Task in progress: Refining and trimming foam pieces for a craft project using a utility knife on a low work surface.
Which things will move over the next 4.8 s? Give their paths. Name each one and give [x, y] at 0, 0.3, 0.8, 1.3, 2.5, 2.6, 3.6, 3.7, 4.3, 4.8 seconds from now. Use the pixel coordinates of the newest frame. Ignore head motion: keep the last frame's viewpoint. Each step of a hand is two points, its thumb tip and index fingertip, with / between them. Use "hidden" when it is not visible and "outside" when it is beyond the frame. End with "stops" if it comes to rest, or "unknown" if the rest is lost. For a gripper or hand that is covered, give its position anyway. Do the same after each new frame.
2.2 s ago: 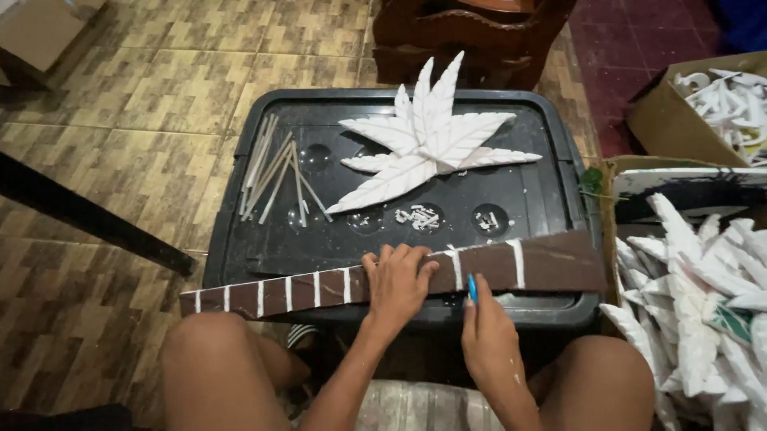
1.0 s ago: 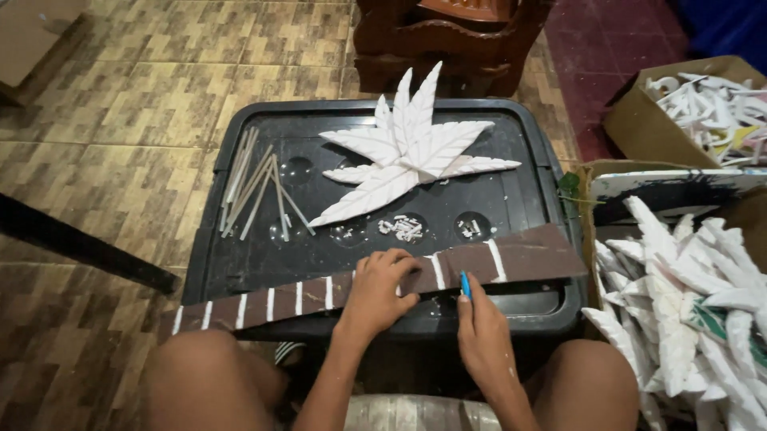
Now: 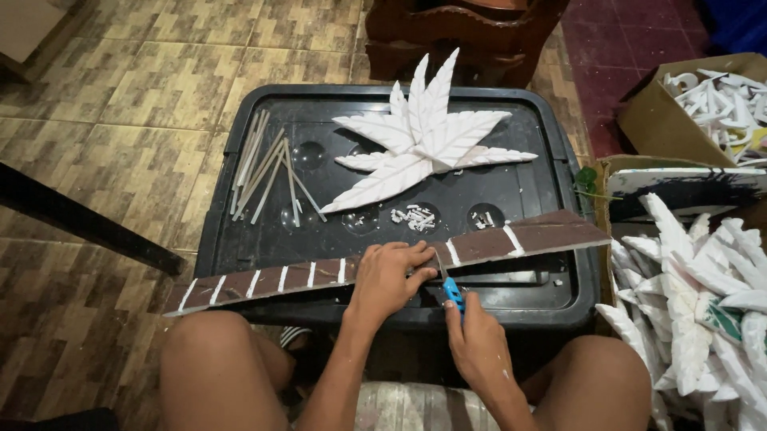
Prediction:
blue utility knife: [453, 293] [456, 295] [454, 293] [457, 290] [456, 279] [459, 288] [462, 287] [458, 279] [499, 281] [516, 266]
left hand: [435, 275]/[431, 252] [435, 273]/[430, 252] [430, 269]/[428, 250] [431, 267]/[427, 248] [429, 268]/[427, 248] [429, 269]/[427, 248] [432, 269]/[427, 249] [432, 270]/[428, 250] [432, 270]/[428, 250] [433, 281]/[446, 267]
right hand: [451, 308]/[460, 319] [454, 310]/[461, 314] [451, 306]/[463, 314] [453, 303]/[466, 312] [450, 296]/[466, 306] [453, 303]/[468, 312] [456, 301]/[474, 311] [452, 294]/[470, 305] [481, 282]/[497, 285] [489, 259]/[494, 276]

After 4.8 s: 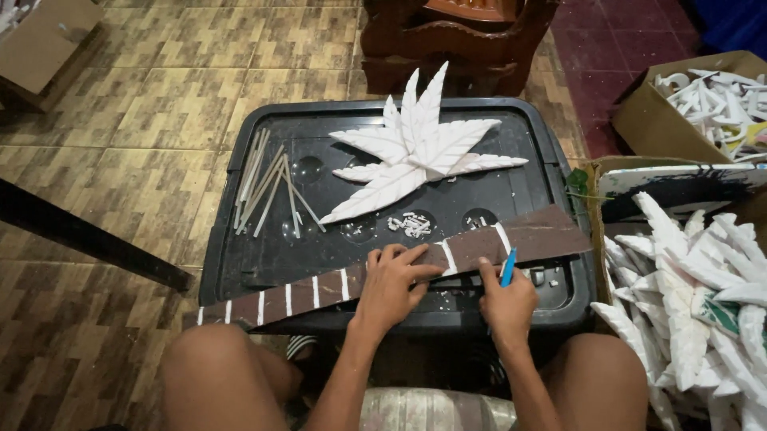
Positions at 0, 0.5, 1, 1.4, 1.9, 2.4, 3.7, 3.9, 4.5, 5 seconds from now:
long brown foam strip with white grooves: [388, 272] [394, 269] [425, 265] [429, 267] [432, 266] [428, 267] [424, 266] [430, 269] stops
blue utility knife: [508, 269] [509, 274] [534, 277] [461, 292] [448, 287] [445, 283] [534, 264] [485, 283] [458, 276] [449, 282]
left hand: [427, 287]/[440, 272] [429, 284]/[432, 241] [410, 294]/[405, 247] [432, 284]/[412, 248] [434, 282]/[420, 249] [432, 286]/[415, 249] [437, 283]/[418, 243] [443, 279]/[420, 247] [437, 283]/[419, 251] [439, 289]/[422, 254]
right hand: [482, 264]/[488, 280] [487, 263]/[485, 286] [528, 261]/[535, 269] [456, 303]/[462, 289] [446, 315]/[455, 272] [449, 318]/[449, 273] [525, 278]/[546, 242] [482, 298]/[479, 259] [459, 308]/[458, 268] [456, 319]/[450, 278]

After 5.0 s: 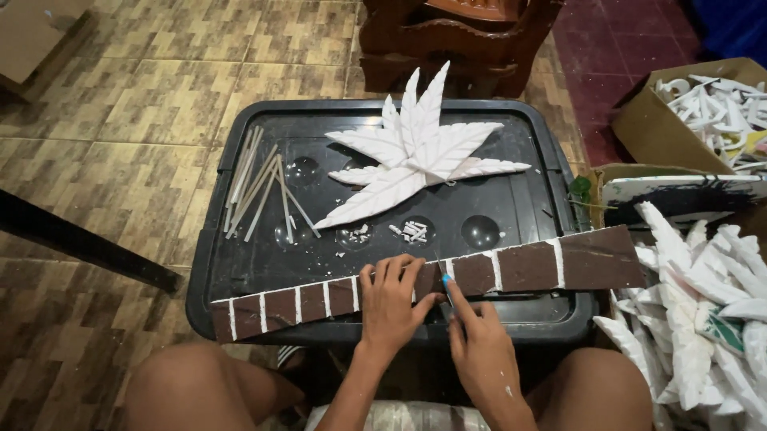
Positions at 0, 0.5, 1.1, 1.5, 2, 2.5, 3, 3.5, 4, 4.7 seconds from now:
blue utility knife: [449, 290] [447, 289] [448, 289] [448, 288] [449, 284] [452, 287] [455, 289] [452, 282] [459, 285] [462, 259]
right hand: [455, 328]/[450, 285] [453, 328]/[447, 284] [448, 328]/[443, 284] [447, 326]/[444, 282] [447, 318]/[444, 276] [454, 322]/[445, 280] [457, 321]/[447, 280] [451, 311]/[444, 274] [460, 320]/[453, 278] [456, 277]/[462, 251]

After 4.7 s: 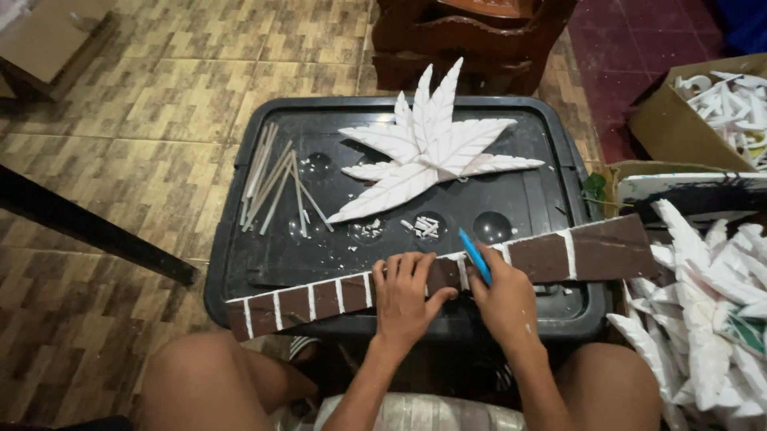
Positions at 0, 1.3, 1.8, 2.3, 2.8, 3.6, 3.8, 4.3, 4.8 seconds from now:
blue utility knife: [476, 257] [467, 304] [472, 312] [471, 310] [468, 309] [475, 310] [473, 305] [477, 309] [477, 311]
left hand: [456, 291]/[434, 255] [443, 289]/[436, 257] [440, 283]/[433, 256] stops
right hand: [470, 275]/[475, 248] [465, 323]/[480, 335] [471, 329]/[479, 341] [470, 328]/[479, 338] [463, 325]/[480, 330] [473, 329]/[489, 335] [470, 323]/[489, 333] [474, 326]/[492, 339] [473, 329]/[492, 333]

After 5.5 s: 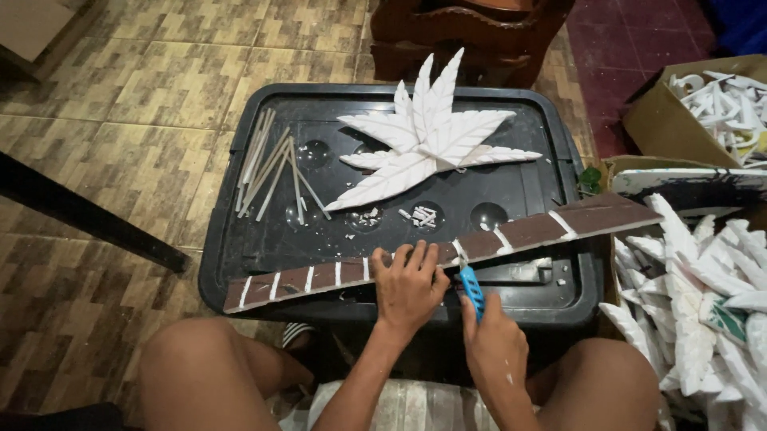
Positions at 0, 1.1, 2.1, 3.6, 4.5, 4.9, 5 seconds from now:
long brown foam strip with white grooves: [442, 255] [437, 255] [458, 255] stops
blue utility knife: [472, 290] [502, 264] [535, 257] [452, 270] [447, 264] [452, 269] [455, 270]
right hand: [465, 304]/[485, 314] [482, 267]/[488, 279] [519, 256]/[515, 275] [450, 301]/[443, 261] [445, 288]/[443, 257] [449, 298]/[446, 261] [450, 298]/[448, 263]

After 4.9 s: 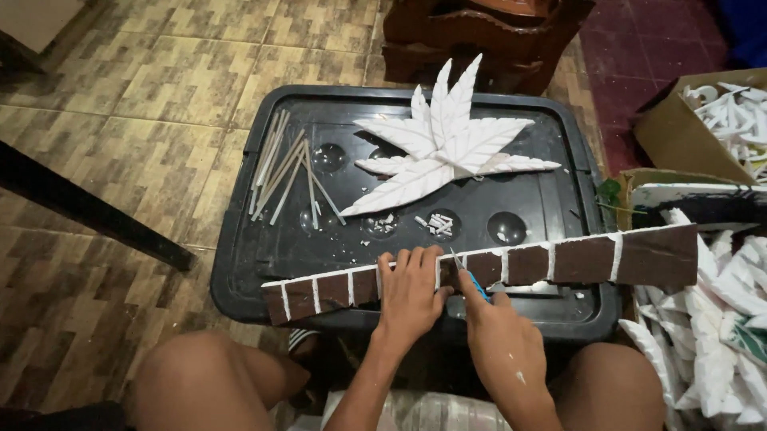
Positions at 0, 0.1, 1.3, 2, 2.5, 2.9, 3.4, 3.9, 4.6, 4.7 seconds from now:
blue utility knife: [472, 281] [475, 283] [475, 277] [481, 285] [482, 282] [480, 279] [478, 280] [480, 287] [496, 284] [492, 291]
right hand: [469, 312]/[466, 273] [469, 312]/[468, 275] [469, 302]/[465, 266] [475, 314]/[471, 272] [477, 308]/[473, 271] [479, 310]/[472, 269] [476, 311]/[469, 269] [480, 323]/[472, 274] [490, 293]/[498, 273] [489, 303]/[494, 273]

